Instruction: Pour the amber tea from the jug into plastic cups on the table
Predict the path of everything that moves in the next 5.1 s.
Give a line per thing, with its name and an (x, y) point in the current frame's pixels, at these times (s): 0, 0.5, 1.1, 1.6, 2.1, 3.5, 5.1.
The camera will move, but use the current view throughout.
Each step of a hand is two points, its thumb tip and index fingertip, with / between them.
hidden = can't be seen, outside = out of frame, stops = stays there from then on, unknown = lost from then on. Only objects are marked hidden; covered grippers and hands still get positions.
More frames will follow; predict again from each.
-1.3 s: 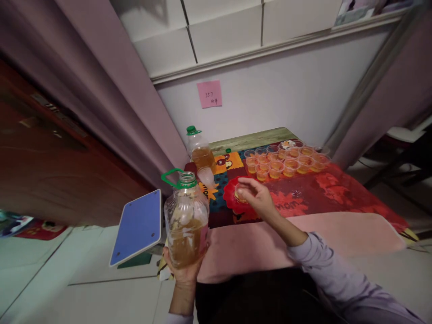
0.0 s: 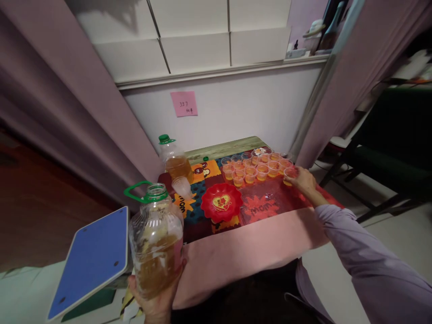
open clear tea jug with green handle and pink label: (157, 243) (161, 243) (165, 247) (168, 246) (168, 242) (171, 247) (179, 234)
clear plastic cup: hidden hidden hidden (188, 187) (182, 176) (224, 199) (224, 199)
left hand: (129, 272)/(152, 246) (132, 275)/(155, 252) (130, 280)/(155, 257) (133, 278)/(159, 255) (135, 277)/(157, 255) (130, 279)/(147, 261) (139, 237)/(148, 239)
right hand: (285, 177)/(295, 169) (256, 174)/(257, 167) (182, 194)/(184, 192) (186, 191)/(186, 192) (182, 179)/(184, 181) (200, 222)/(193, 209) unknown

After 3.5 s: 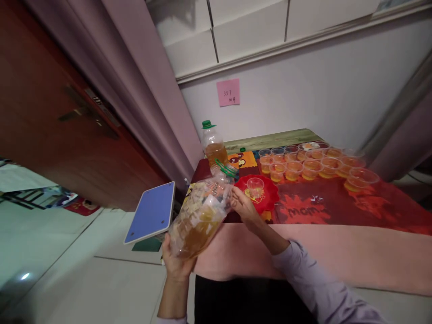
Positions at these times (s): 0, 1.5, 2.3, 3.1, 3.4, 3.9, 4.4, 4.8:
open clear tea jug with green handle and pink label: (200, 216) (208, 207) (209, 208) (209, 208) (209, 200) (192, 200) (196, 198) (193, 201)
clear plastic cup: (255, 189) (255, 189) (255, 189) (255, 189) (255, 189) (255, 189) (255, 186) (272, 178)
left hand: (168, 230)/(182, 222) (177, 198)/(184, 204) (174, 199)/(182, 205) (174, 201)/(184, 206) (174, 212)/(188, 206) (178, 219)/(193, 208) (176, 220)/(191, 210) (175, 220)/(189, 208)

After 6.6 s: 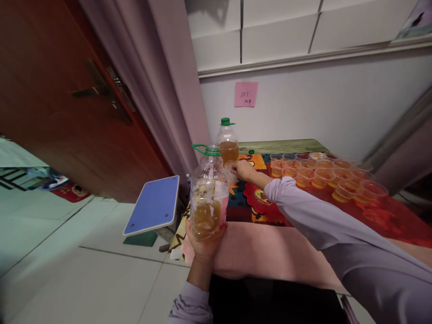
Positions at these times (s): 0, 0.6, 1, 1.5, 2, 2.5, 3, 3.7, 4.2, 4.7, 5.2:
open clear tea jug with green handle and pink label: (209, 196) (209, 196) (211, 194) (216, 196) (224, 202) (222, 207) (224, 203) (228, 200) stops
clear plastic cup: hidden (239, 153) (266, 188) stops
left hand: (189, 218)/(203, 210) (188, 217)/(203, 208) (189, 218)/(202, 207) (191, 216)/(204, 208) (193, 216)/(206, 207) (188, 208)/(196, 204) (194, 198)/(200, 200) (204, 190)/(205, 197) (203, 188)/(203, 196) stops

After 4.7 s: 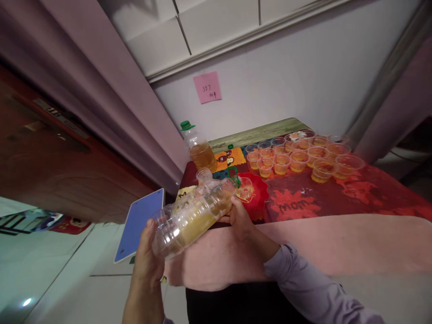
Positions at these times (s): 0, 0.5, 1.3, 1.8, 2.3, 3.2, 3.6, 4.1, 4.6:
open clear tea jug with green handle and pink label: (193, 218) (194, 217) (193, 219) (192, 219) (192, 219) (195, 218) (187, 206) (176, 209) (181, 205)
left hand: (154, 217)/(166, 220) (154, 215)/(165, 218) (153, 217)/(164, 220) (153, 218)/(165, 221) (152, 218)/(164, 222) (153, 224)/(169, 221) (160, 237)/(174, 218) (161, 240)/(175, 219) (162, 239)/(177, 220)
right hand: (230, 195)/(219, 195) (230, 194)/(220, 194) (229, 195)/(219, 194) (229, 196)/(218, 195) (229, 195)/(218, 195) (227, 198)/(222, 192) (221, 207)/(214, 205) (213, 231)/(216, 230) (239, 192)/(247, 179)

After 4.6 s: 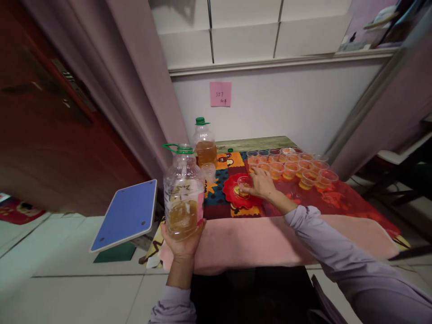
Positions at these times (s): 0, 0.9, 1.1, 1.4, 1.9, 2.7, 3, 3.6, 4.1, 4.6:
open clear tea jug with green handle and pink label: (184, 193) (182, 195) (182, 196) (183, 194) (184, 196) (184, 197) (184, 195) (195, 196) (202, 207) (200, 207)
clear plastic cup: (244, 185) (290, 179) stops
clear plastic cup: hidden hidden hidden hidden (209, 173) (209, 160) (238, 178) (242, 185) stops
left hand: (162, 223)/(178, 207) (160, 222)/(176, 208) (161, 222)/(177, 207) (162, 223)/(177, 209) (162, 224)/(178, 212) (163, 225)/(179, 211) (163, 223)/(178, 211) (167, 224)/(181, 210) (164, 220)/(178, 212) (164, 205)/(174, 208)
right hand: (240, 188)/(248, 178) (287, 177)/(294, 172) (288, 177)/(296, 172) (266, 174)/(267, 168) (211, 177)/(207, 173) (211, 165)/(211, 166) (241, 179)/(240, 181) (245, 183)/(243, 179) (237, 193)/(230, 186) (235, 192)/(227, 192)

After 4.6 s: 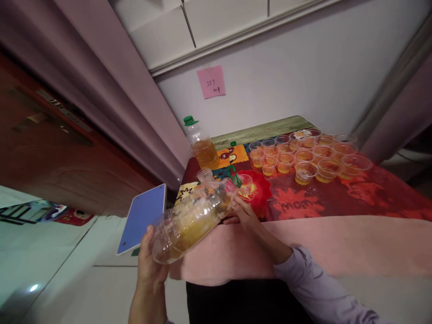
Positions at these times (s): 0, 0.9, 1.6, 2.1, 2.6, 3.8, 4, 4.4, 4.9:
open clear tea jug with green handle and pink label: (192, 221) (193, 217) (194, 217) (193, 216) (194, 217) (193, 217) (193, 217) (193, 217) (200, 203)
left hand: (154, 223)/(169, 222) (156, 213)/(166, 215) (157, 213)/(168, 217) (157, 210)/(169, 217) (157, 210)/(170, 214) (155, 211)/(168, 217) (156, 209)/(169, 217) (155, 211)/(169, 216) (163, 218)/(181, 211)
right hand: (229, 201)/(223, 199) (230, 199)/(225, 201) (230, 198)/(225, 201) (231, 197)/(225, 200) (231, 198)/(226, 201) (230, 199)/(227, 201) (231, 198)/(226, 202) (230, 199)/(226, 201) (238, 194)/(232, 185)

